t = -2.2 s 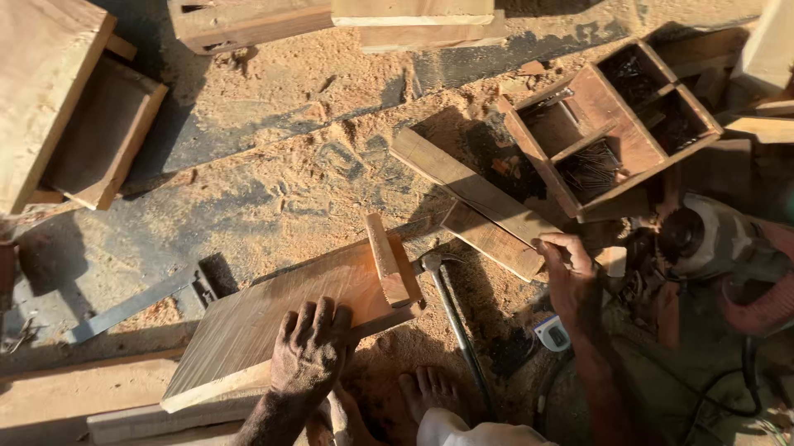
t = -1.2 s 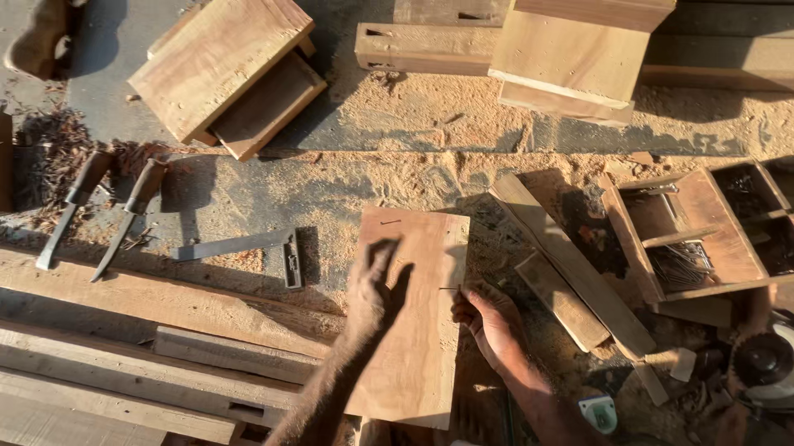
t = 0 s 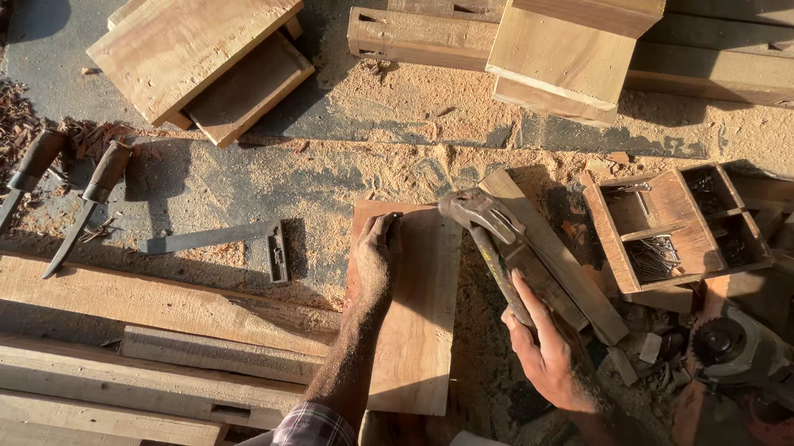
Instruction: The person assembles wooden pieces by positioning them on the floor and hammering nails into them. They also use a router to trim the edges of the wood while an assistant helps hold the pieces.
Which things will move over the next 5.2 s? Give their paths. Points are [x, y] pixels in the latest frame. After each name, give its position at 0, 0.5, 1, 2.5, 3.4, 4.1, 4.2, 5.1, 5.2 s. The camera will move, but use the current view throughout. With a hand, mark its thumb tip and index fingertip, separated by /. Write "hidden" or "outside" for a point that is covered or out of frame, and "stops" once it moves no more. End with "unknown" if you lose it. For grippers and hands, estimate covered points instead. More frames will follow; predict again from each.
wide wooden board with attached strip: [407, 307] [407, 307] [407, 301] [402, 305] [400, 327] [399, 316] [395, 308] [402, 333] [396, 299]
claw hammer: [499, 266] [455, 249] [476, 254] [481, 258] [438, 266] [447, 252] [453, 239] [437, 272] [450, 233]
left hand: [390, 221]/[395, 213] [392, 224]/[396, 213] [373, 225]/[353, 210] [374, 221]/[363, 221] [374, 223]/[366, 224] [374, 232]/[360, 214] [371, 223]/[351, 213] [368, 212]/[362, 215] [368, 218]/[360, 218]
right hand: [510, 324]/[519, 282] [472, 302]/[464, 263] [471, 276]/[459, 239] [481, 299]/[477, 265] [448, 280]/[441, 239] [450, 277]/[444, 237] [471, 293]/[471, 254] [453, 292]/[444, 257] [470, 289]/[467, 254]

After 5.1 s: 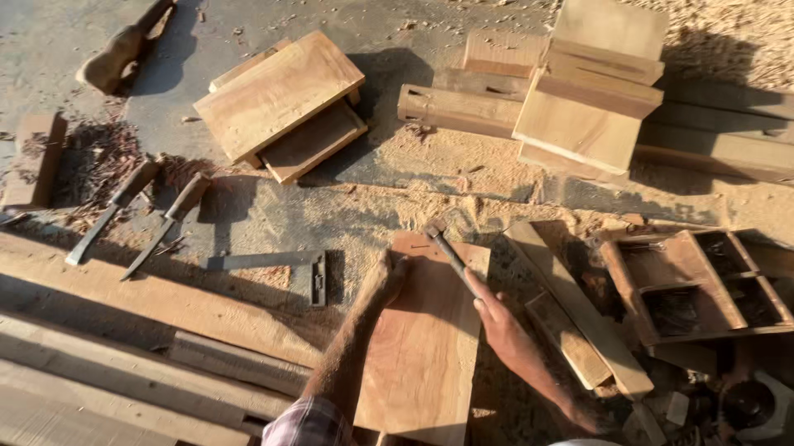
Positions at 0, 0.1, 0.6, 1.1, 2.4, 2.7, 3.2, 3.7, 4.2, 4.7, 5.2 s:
wide wooden board with attached strip: [423, 336] [421, 302] [419, 297] [427, 290] [432, 302] [437, 306] [436, 289] [431, 295] [432, 298] [431, 301] [441, 303]
claw hammer: [463, 271] [477, 234] [473, 258] [491, 274] [447, 303] [472, 177] [452, 251] [457, 307] [477, 236] [505, 151] [522, 188]
left hand: [400, 222]/[393, 226] [399, 227]/[391, 228] [397, 221]/[390, 220] [379, 253]/[377, 264] [362, 251]/[371, 255] [368, 252]/[377, 264] [367, 241]/[379, 254] [361, 244]/[374, 255] [365, 245]/[379, 258] [362, 250]/[375, 267] [370, 253]/[384, 269]
right hand: [476, 292]/[470, 258] [493, 289]/[491, 255] [466, 284]/[463, 250] [487, 294]/[493, 258] [483, 313]/[438, 309] [493, 205]/[478, 167] [467, 273]/[446, 241] [455, 293]/[411, 303] [474, 245]/[456, 209] [504, 169]/[500, 127] [510, 173]/[509, 144]

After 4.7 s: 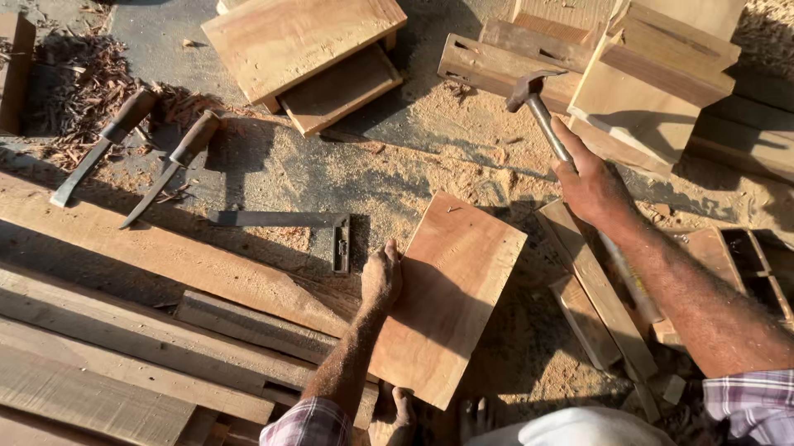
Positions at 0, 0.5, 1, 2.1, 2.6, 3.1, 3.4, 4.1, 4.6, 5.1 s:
wide wooden board with attached strip: [445, 299] [454, 301] [452, 304] [432, 326] [446, 315] stops
claw hammer: [566, 161] [580, 202] [529, 333] [532, 383] [532, 383] [532, 383] [532, 383] [542, 373] [557, 273] [518, 231]
small steel nail: hidden hidden hidden hidden [731, 320] [581, 264] [479, 225] [475, 193] [478, 203] [476, 199]
left hand: [388, 242]/[397, 260] [396, 246]/[405, 263] [413, 246]/[405, 253] [484, 295]/[480, 260] [577, 355]/[569, 344] [506, 300]/[511, 293] [444, 218]/[444, 211] [433, 201]/[436, 196] [437, 217]/[448, 207] [449, 218]/[451, 211]
right hand: [560, 179]/[561, 134] [571, 186]/[568, 154] [526, 336]/[520, 302] [727, 302]/[743, 303] [704, 325]/[706, 321] [545, 335]/[537, 319] [512, 406]/[531, 379] [544, 393]/[545, 384] [554, 310]/[559, 270] [519, 266]/[513, 230]

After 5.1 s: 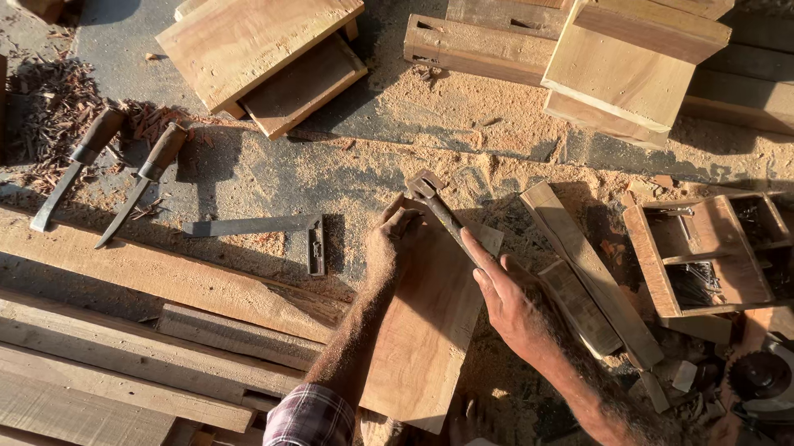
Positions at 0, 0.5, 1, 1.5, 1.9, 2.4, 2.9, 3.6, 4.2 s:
wide wooden board with attached strip: [429, 313] [429, 313] [425, 343] [418, 314] [420, 327] [425, 325] [424, 344] [428, 335] [425, 334]
claw hammer: [465, 242] [459, 255] [463, 284] [479, 241] [485, 261] [487, 286] [449, 297] [447, 278] [443, 283]
small steel nail: [419, 212] [411, 224] [416, 232] [422, 241] [422, 241] [422, 241] hidden hidden hidden
left hand: [416, 225]/[418, 218] [418, 231]/[418, 223] [407, 233]/[405, 226] [399, 233]/[399, 229] [394, 243]/[395, 241] [393, 227]/[396, 225] [395, 231]/[397, 228] [391, 228]/[391, 228] [379, 226]/[384, 231]
right hand: [478, 274]/[467, 238] [483, 307]/[476, 272] [455, 304]/[459, 256] [509, 286]/[495, 252] [484, 319]/[487, 280] [484, 317]/[487, 280] [446, 319]/[447, 283] [453, 307]/[454, 275] [445, 303]/[446, 266]

